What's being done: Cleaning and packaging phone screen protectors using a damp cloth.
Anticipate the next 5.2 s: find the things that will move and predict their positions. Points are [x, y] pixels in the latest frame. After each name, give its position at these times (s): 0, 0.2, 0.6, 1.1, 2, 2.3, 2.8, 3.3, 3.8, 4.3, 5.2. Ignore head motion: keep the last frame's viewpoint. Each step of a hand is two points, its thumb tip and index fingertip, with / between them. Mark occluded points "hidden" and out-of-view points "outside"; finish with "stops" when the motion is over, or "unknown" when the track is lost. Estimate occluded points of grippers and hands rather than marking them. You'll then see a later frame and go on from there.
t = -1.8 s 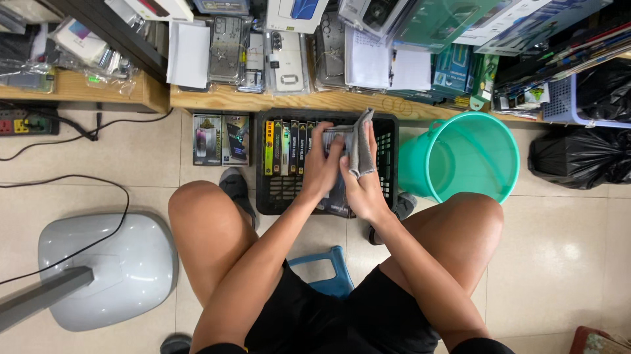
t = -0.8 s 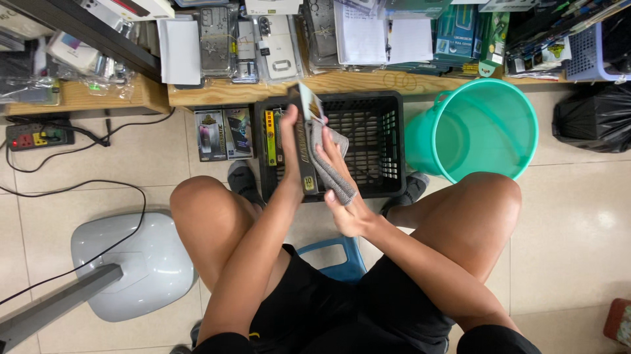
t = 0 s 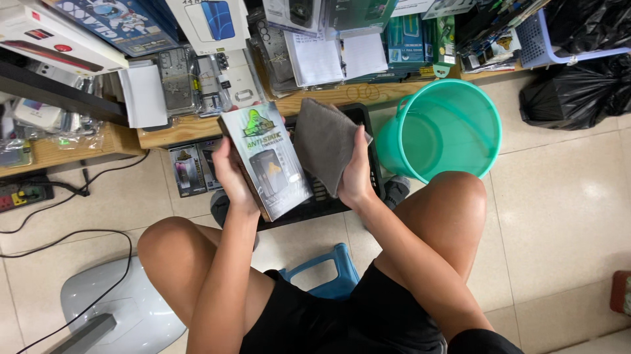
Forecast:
screen protector box: [266, 160] [267, 155] [276, 159] [323, 190] [252, 139] [233, 133] [288, 175] [300, 156] [285, 152] [288, 151] [295, 158]
gray cleaning cloth: [323, 143] [316, 191] [320, 180] [346, 126] [305, 191] [347, 186] [317, 157] [377, 141] [473, 97] [465, 140] [440, 137]
left hand: [229, 136]/[243, 110] [223, 132]/[236, 111] [270, 127]/[250, 115] [325, 160]/[313, 144] [209, 124]/[210, 146] [236, 120]/[193, 124] [305, 165]/[304, 156] [307, 162]/[294, 143] [295, 154]/[272, 147] stops
right hand: [361, 125]/[328, 114] [319, 165]/[303, 143] [307, 171]/[305, 151] [347, 111]/[349, 109] [298, 211]/[285, 190] [358, 168]/[359, 168] [305, 206]/[293, 169] [393, 125]/[391, 133] [482, 103]/[495, 120] [485, 106]/[496, 131] [489, 117]/[489, 121]

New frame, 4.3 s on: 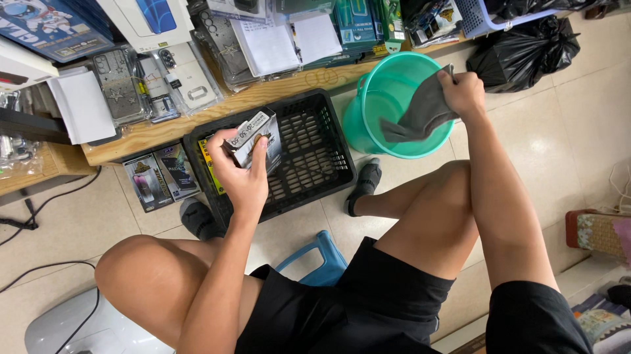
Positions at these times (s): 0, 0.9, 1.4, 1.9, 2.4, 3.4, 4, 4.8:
screen protector box: [254, 141] [263, 147] [288, 152] [271, 134] [260, 143] [270, 142] [266, 147] [261, 156]
gray cleaning cloth: [424, 110] [401, 111] [385, 117] stops
left hand: [261, 139]/[237, 136] [262, 142]/[241, 138] [293, 150]/[268, 134] [300, 150]/[246, 107] [280, 159]/[248, 119] [283, 160]/[264, 143] [293, 160]/[250, 116] [292, 170]/[246, 122]
right hand: [438, 74]/[450, 97] [443, 84]/[443, 89] [316, 149]/[308, 133] [293, 151]/[292, 146] [270, 145]/[264, 120] [290, 122]/[288, 112] [282, 144]/[277, 124] [287, 156]/[280, 145]

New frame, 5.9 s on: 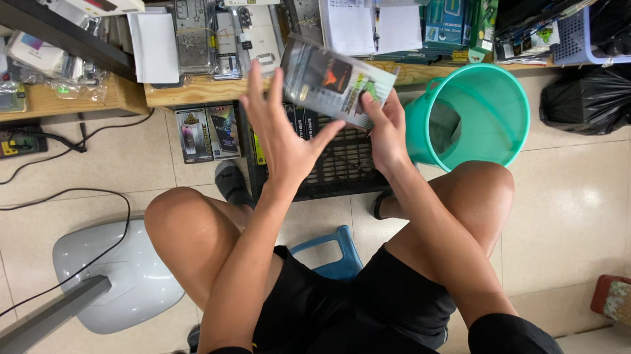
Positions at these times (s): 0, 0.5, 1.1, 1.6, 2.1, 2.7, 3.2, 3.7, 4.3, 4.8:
screen protector box: [337, 83] [345, 84] [266, 69] [249, 91] [295, 116] [307, 137] [319, 121] [306, 150] [299, 179] [296, 179]
stack of white screen protector sleeves: hidden hidden [342, 105] [380, 69] [397, 86] [364, 117] [365, 101] [396, 80] [392, 85] [390, 85]
left hand: [346, 126]/[280, 72] [355, 128]/[340, 89] [262, 107]/[246, 81] [201, 92]/[225, 66] [276, 104]/[303, 109] [292, 122]/[315, 124] [282, 124]/[289, 112] [265, 148]/[265, 147] [278, 189]/[262, 179] [278, 185]/[272, 186]
right hand: [365, 100]/[366, 89] [373, 87]/[337, 88] [364, 81]/[335, 94] [422, 71]/[390, 67] [442, 79]/[392, 59] [406, 83]/[383, 102] [404, 85]/[388, 106] [445, 75]/[419, 84] [450, 79]/[420, 83] [441, 78]/[419, 77]

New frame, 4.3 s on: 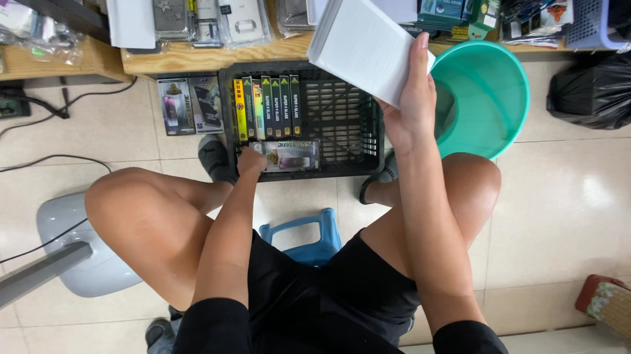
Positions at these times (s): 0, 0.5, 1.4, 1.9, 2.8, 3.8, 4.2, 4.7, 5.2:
stack of white screen protector sleeves: [365, 49] [364, 50] [355, 60] [350, 63] [323, 83] [307, 72] [302, 67] [305, 59] [300, 49]
left hand: [263, 165]/[247, 153] [264, 161]/[258, 162] [261, 158]/[259, 160] [269, 160]/[268, 168] [297, 87]/[299, 86] [320, 112]/[319, 81] [313, 114]/[307, 78] [301, 88]/[293, 69] [291, 77]/[280, 58]
right hand: [425, 42]/[399, 49] [414, 40]/[399, 43] [407, 43]/[394, 63] [401, 42]/[386, 63] [370, 73]/[354, 27] [323, 61]/[334, 41] [332, 86]/[328, 102] [330, 75]/[334, 80] [333, 66]/[337, 73]

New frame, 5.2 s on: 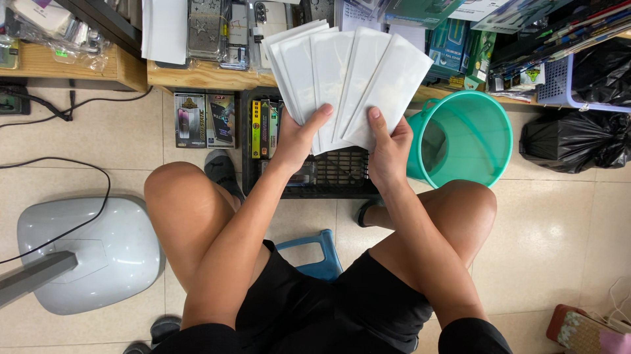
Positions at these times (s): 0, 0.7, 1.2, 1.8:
left hand: [338, 109]/[324, 91] [314, 100]/[311, 92] [311, 98]/[307, 91] [306, 94]/[307, 85]

